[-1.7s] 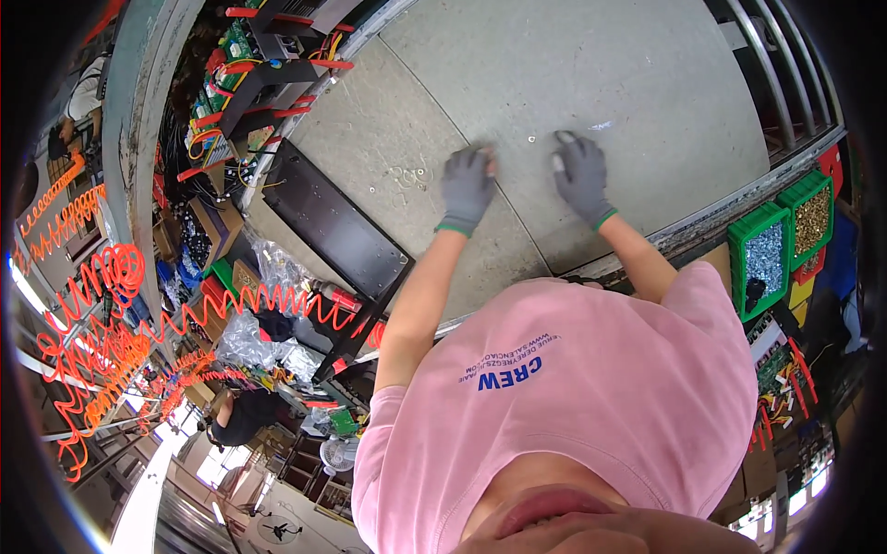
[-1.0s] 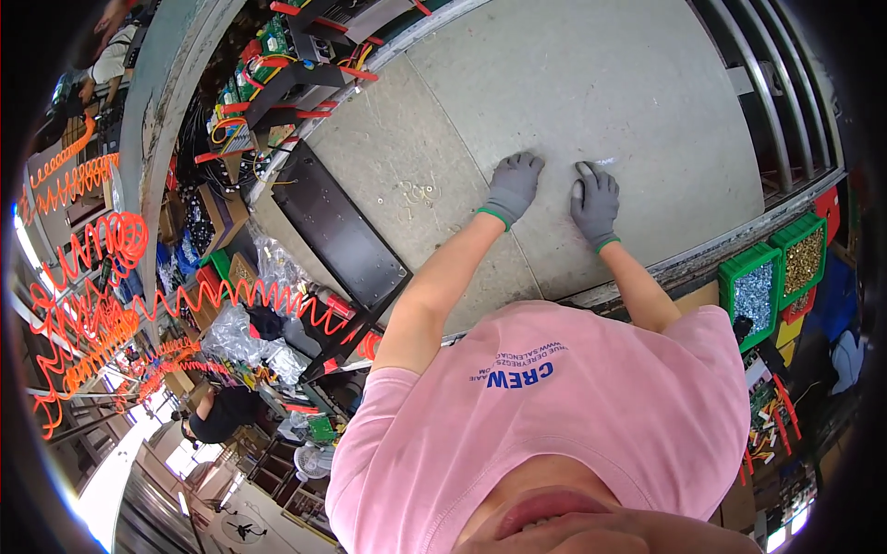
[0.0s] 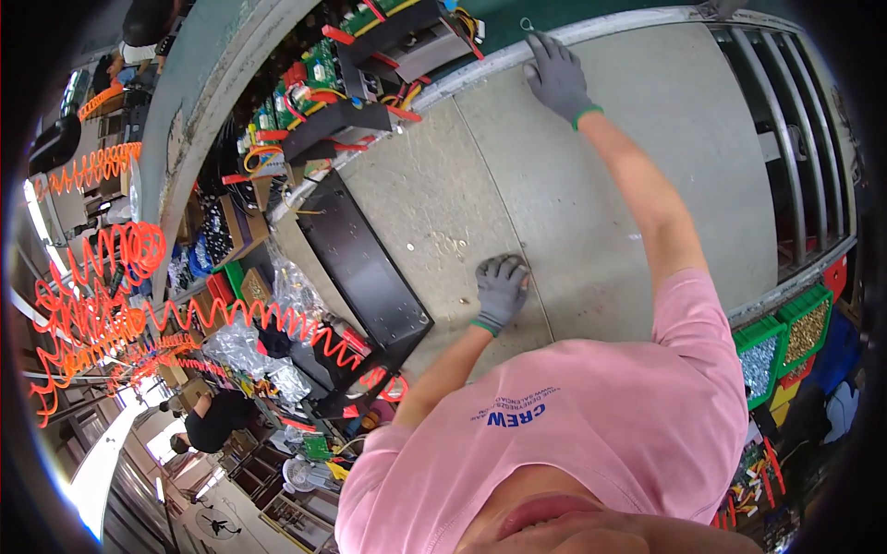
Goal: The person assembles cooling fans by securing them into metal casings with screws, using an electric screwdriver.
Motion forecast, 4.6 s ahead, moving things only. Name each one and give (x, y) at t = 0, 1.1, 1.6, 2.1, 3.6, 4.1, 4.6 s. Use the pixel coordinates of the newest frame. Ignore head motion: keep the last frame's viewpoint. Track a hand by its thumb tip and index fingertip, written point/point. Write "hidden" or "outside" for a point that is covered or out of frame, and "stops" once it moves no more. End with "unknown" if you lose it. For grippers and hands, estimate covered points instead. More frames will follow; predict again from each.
large grey square board: (617, 187) (617, 187) (617, 187) (617, 187) (672, 176) (719, 233) (730, 401)
left hand: (524, 281)/(523, 268) (468, 260)/(464, 246) (525, 251)/(522, 238) (506, 251)/(506, 234) (522, 229)/(523, 214) (545, 245)/(550, 225) (600, 305)/(614, 298)
right hand: (529, 65)/(532, 36) (498, 223)/(488, 197) (618, 254)/(624, 232) (605, 253)/(609, 228) (773, 188)/(775, 198) (834, 271)/(835, 276) (795, 494)/(801, 483)

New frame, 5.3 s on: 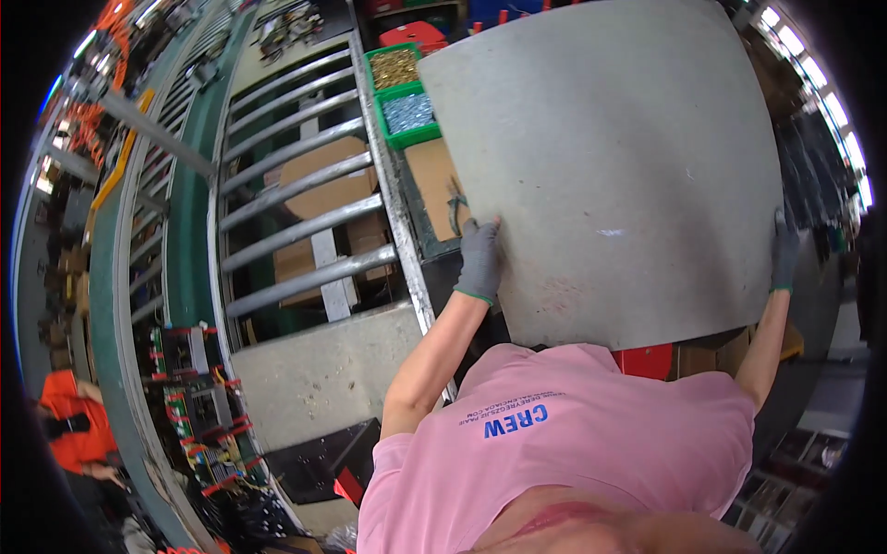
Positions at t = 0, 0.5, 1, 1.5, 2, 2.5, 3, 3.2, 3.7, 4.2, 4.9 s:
large grey square board: (617, 173) (721, 252) (727, 225) (716, 178) (725, 149) (712, 149) (703, 139) stops
left hand: (491, 220)/(486, 219) (644, 210)/(636, 203) (682, 172)/(677, 169) (656, 184)/(646, 186) (669, 168)/(648, 154) (667, 163)/(647, 150) (581, 240)/(576, 239) (545, 280)/(539, 278) (458, 392)/(456, 387) (442, 425)/(440, 420) (483, 442)/(482, 439)
right hand: (778, 209)/(778, 206) (778, 369)/(776, 369) (749, 350)/(750, 350) (730, 280)/(727, 279) (720, 234)/(716, 246) (721, 224)/(722, 238) (680, 172)/(681, 175) (638, 167)/(640, 170) (474, 324)/(467, 317) (370, 381)/(359, 375) (357, 395)/(348, 394)

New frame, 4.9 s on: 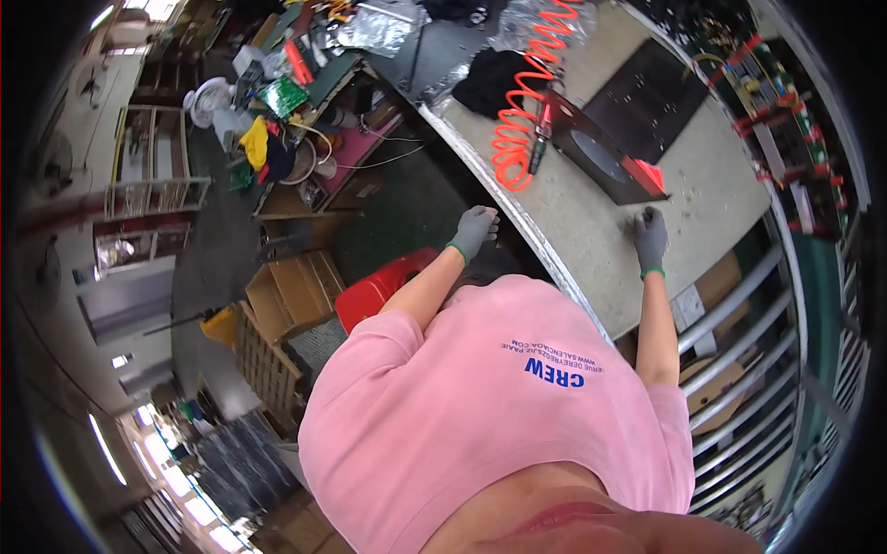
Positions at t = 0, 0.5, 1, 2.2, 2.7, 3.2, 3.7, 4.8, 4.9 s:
dark flat magnet bar: hidden hidden hidden (555, 210) (665, 260) (690, 218) (739, 162) (695, 200) (689, 204)
left hand: (492, 212)/(495, 212) (385, 133)/(393, 130) (337, 97)/(347, 94) (536, 218)/(549, 211) (562, 223)/(567, 218) (556, 208)/(556, 211) (510, 229)/(527, 218) (553, 218)/(550, 220) (561, 219)/(560, 221)
right hand: (639, 217)/(648, 211) (643, 262)/(648, 258) (547, 208)/(550, 206) (551, 211)/(548, 208) (660, 257)/(655, 261) (684, 222)/(687, 226) (731, 159)/(732, 168) (691, 207)/(693, 209) (686, 213)/(689, 216)

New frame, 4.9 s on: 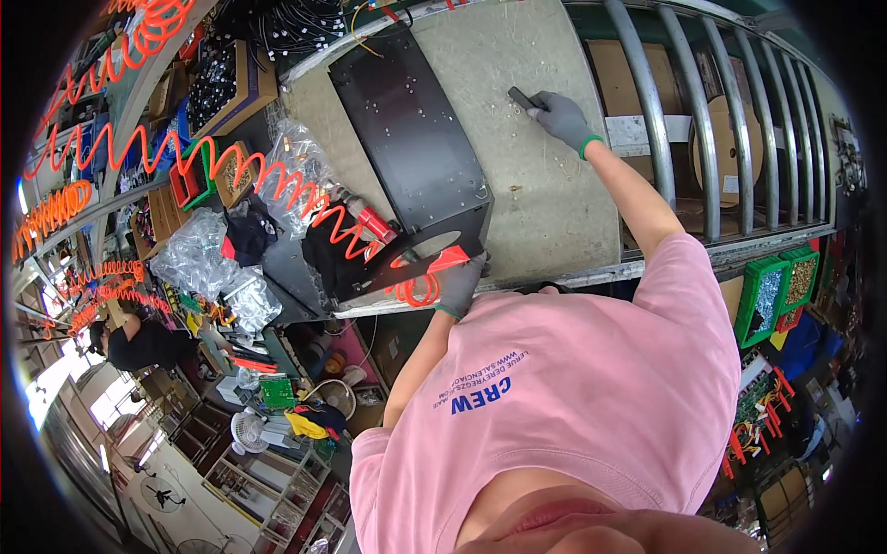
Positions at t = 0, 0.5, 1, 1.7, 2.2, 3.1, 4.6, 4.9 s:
dark flat magnet bar: (523, 100) (520, 133) (516, 178) (562, 202) (440, 274) (226, 198) hidden (220, 158)
left hand: (481, 256)/(484, 254) (480, 257)/(482, 252) (475, 254)/(479, 252) (464, 253)/(468, 250) (391, 281)/(399, 277) (227, 209)/(236, 199) (232, 181)/(235, 173) (232, 187)/(234, 178)
right hand: (530, 111)/(535, 104) (530, 145)/(534, 137) (525, 190)/(530, 181) (572, 215)/(570, 213) (455, 285)/(453, 268) (230, 209)/(230, 191) (226, 154)/(230, 143) (222, 165)/(227, 153)

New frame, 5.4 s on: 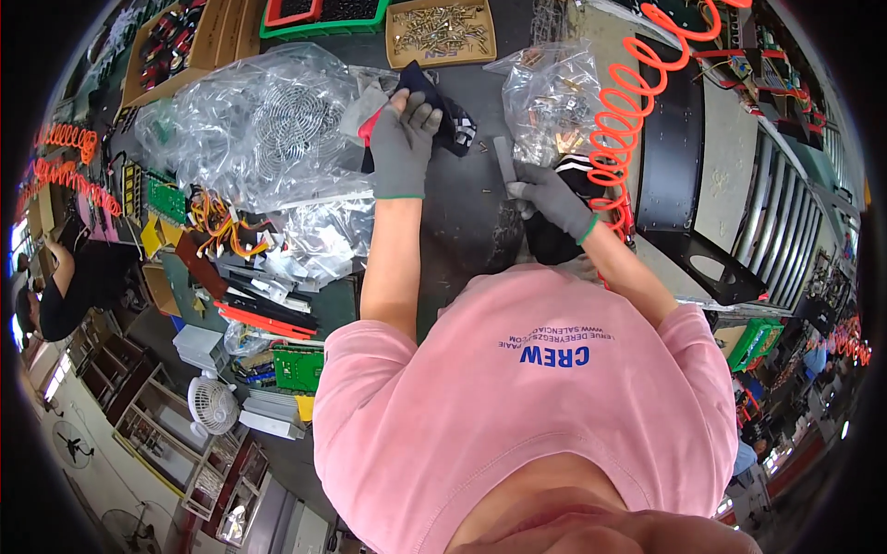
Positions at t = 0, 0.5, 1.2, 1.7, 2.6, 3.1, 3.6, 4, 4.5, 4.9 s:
black L-shaped metal casing with red corner: (672, 187) (672, 187) (672, 187) (672, 187) (672, 187) (672, 187) (672, 187) (672, 187) (691, 188) (696, 198)
dark flat magnet bar: (504, 161) (492, 197) (463, 87) (443, 65) (503, 206) (419, 301) (354, 304) hidden hidden hidden
left hand: (398, 101)/(404, 94) (398, 164)/(407, 157) (443, 72)/(472, 68) (413, 32)/(427, 30) (482, 190)/(502, 187) (400, 311)/(404, 289) (342, 344)/(330, 328) (370, 311)/(367, 295) (449, 258)/(459, 259) (492, 278)/(499, 278)
right hand: (509, 186)/(505, 181) (499, 216)/(498, 217) (473, 110)/(466, 90) (453, 83)/(453, 57) (516, 226)/(508, 205) (532, 293)/(521, 281) (546, 289)/(537, 275) (573, 281)/(567, 266) (703, 262)/(703, 243) (721, 278)/(721, 255)

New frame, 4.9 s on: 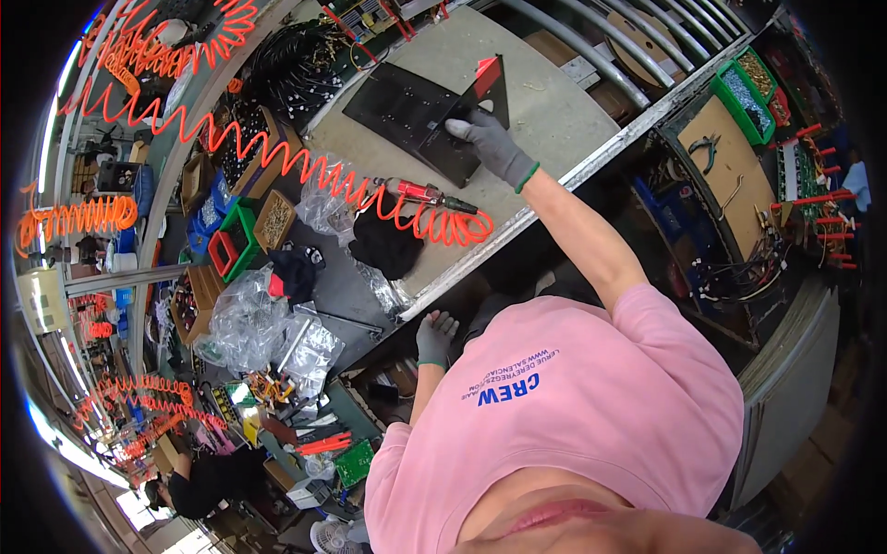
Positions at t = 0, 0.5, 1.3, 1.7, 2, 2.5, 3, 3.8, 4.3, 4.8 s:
black L-shaped metal casing with red corner: (430, 118) (482, 124) (468, 127) (468, 127) (468, 127) (468, 127) (464, 124) (456, 127) (450, 138) (449, 140)
red and silver power screwdriver: (419, 193) (419, 193) (419, 193) (398, 191) (402, 196) (528, 235) (539, 222) (532, 221) (524, 232) (520, 232)
left hand: (426, 317)/(437, 313) (457, 213)/(468, 215) (432, 223)/(439, 220) (410, 276)/(417, 273) (421, 282)/(428, 280) (467, 232)/(468, 230) (494, 200)/(481, 183) (493, 193)/(492, 189) (474, 205)/(473, 205) (475, 205)/(474, 204)
right hand: (449, 123)/(443, 115) (517, 67)/(505, 68) (468, 208)/(473, 195) (415, 210)/(410, 188) (403, 219)/(408, 205) (532, 259)/(528, 251) (537, 247)/(544, 234) (531, 242)/(537, 229) (523, 252)/(525, 237) (521, 252)/(525, 235)

